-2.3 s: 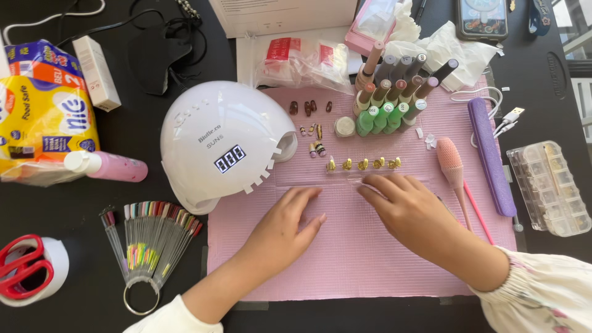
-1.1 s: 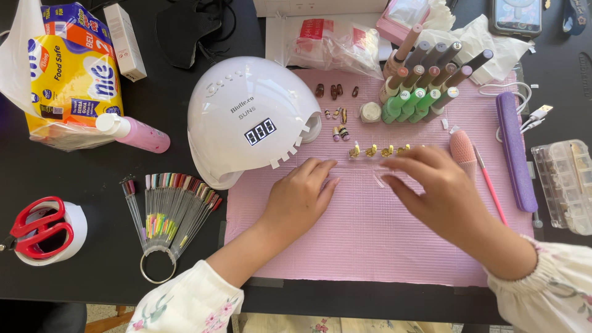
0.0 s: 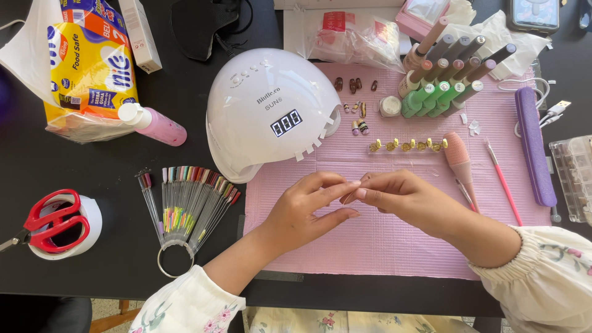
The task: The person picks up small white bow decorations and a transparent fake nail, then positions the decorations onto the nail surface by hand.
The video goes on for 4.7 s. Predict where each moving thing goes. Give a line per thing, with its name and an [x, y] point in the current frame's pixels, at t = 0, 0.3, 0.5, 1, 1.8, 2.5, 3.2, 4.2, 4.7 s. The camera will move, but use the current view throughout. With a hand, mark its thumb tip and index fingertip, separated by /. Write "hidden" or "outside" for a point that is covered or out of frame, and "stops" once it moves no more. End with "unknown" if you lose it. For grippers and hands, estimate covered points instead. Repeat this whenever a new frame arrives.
transparent fake nail: [350, 197] [346, 205] [353, 208] [341, 200] [335, 182] [325, 175] [323, 172] [301, 169] [288, 165]
pink long-handled dust brush: [464, 176] [464, 176] [464, 176] [472, 177] [509, 146] [514, 167] stops
left hand: [356, 210]/[358, 186] [353, 217]/[359, 193] [362, 220]/[363, 201] [354, 204]/[357, 200] [344, 192]/[347, 169] [338, 183]/[327, 159] [334, 179]/[323, 156] [312, 177]/[303, 156] [298, 163]/[296, 162]
right hand: [357, 194]/[340, 201] [356, 201]/[339, 212] [361, 204]/[347, 217] [456, 180]/[478, 157] [503, 152]/[521, 137] [341, 153]/[337, 148] [330, 138]/[325, 136] [306, 161]/[302, 161] [304, 158]/[302, 156]

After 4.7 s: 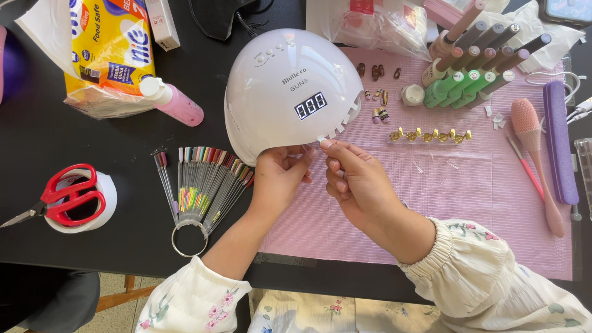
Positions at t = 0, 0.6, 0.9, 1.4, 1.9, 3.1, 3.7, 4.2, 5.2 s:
transparent fake nail: [306, 151] [304, 155] [303, 157] [304, 155] [315, 158] [401, 190] stops
small white bow decoration: [322, 140] [320, 140] [319, 143] [319, 140] [380, 160] [409, 189] [406, 184] stops
left hand: [316, 148]/[314, 148] [315, 192]/[321, 172] [310, 163]/[310, 140] [310, 161]/[310, 139] [324, 168]/[321, 141] [404, 193]/[406, 181] [402, 189]/[403, 177] stops
right hand: [324, 143]/[321, 141] [324, 145]/[322, 149] [321, 148]/[319, 151] [324, 147]/[318, 146] [388, 170]/[382, 165] [421, 193]/[419, 191] [417, 184]/[417, 183] [413, 185]/[415, 185] [408, 188]/[413, 189]

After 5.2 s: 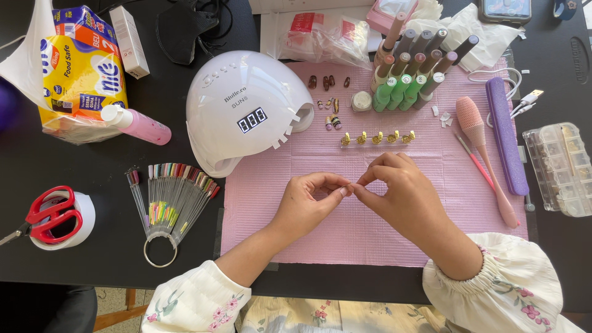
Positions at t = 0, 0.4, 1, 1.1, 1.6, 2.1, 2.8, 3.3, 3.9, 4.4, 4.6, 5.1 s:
transparent fake nail: [348, 188] [347, 186] [347, 181] [348, 181] [360, 177] [361, 177] [359, 178] [360, 182] [356, 176] [359, 175] [357, 173] [360, 176]
small white bow decoration: [352, 186] [351, 184] hidden hidden hidden hidden [361, 177] [362, 180] [359, 176] [360, 173] [357, 171] [362, 174]
left hand: [348, 192]/[353, 182] [348, 189]/[352, 180] [344, 184]/[348, 179] [345, 184]/[348, 179] [356, 181]/[359, 175] [357, 184]/[360, 177] [356, 182]/[357, 171] [359, 187]/[361, 179] [354, 181]/[355, 167] [360, 181]/[359, 168] [359, 178]/[356, 166] [363, 181]/[361, 171]
right hand: [359, 189]/[364, 189] [358, 183]/[358, 183] [356, 181]/[357, 182] [356, 181]/[359, 183] [370, 176]/[375, 181] [367, 178]/[371, 181] [371, 180]/[370, 179] [368, 181]/[374, 184] [367, 181]/[369, 182] [370, 180]/[366, 179] [369, 179]/[367, 173] [369, 183]/[367, 181]

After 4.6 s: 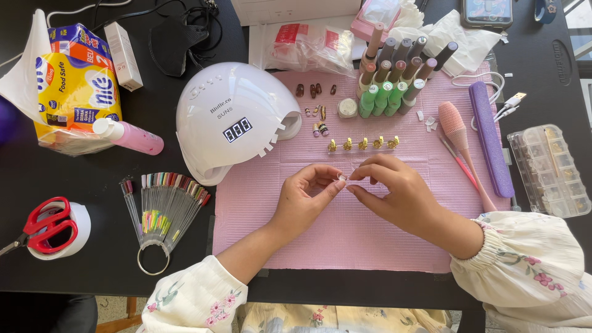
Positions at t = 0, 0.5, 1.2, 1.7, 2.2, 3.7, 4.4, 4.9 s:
left hand: [344, 184]/[342, 172] [348, 187]/[346, 178] [347, 185]/[345, 186] [350, 189]/[349, 193] [349, 188]/[344, 195] [348, 189]/[348, 191] [348, 190]/[345, 195] [346, 189]/[342, 196]

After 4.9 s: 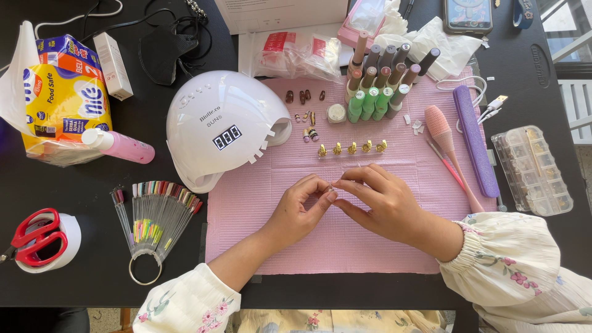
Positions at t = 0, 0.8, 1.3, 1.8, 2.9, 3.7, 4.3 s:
left hand: [336, 194]/[332, 201] [336, 192]/[337, 194] [336, 191]/[336, 196] [334, 189]/[333, 199] [331, 190]/[332, 185] [331, 186]/[334, 185] [330, 188]/[329, 194]

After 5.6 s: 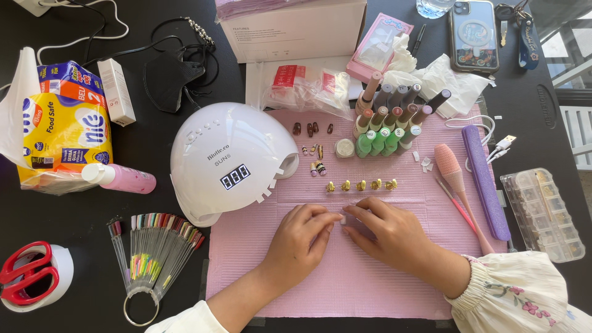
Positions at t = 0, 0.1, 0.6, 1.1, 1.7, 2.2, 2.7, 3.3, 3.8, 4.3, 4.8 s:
right hand: [347, 227]/[349, 209] [348, 226]/[350, 210] [346, 229]/[349, 213] [349, 225]/[350, 216] [345, 231]/[347, 219] [348, 228]/[348, 217] [350, 227]/[348, 217] [349, 229]/[349, 219] [349, 229]/[348, 219] [354, 225]/[354, 223] [359, 243]/[364, 242]

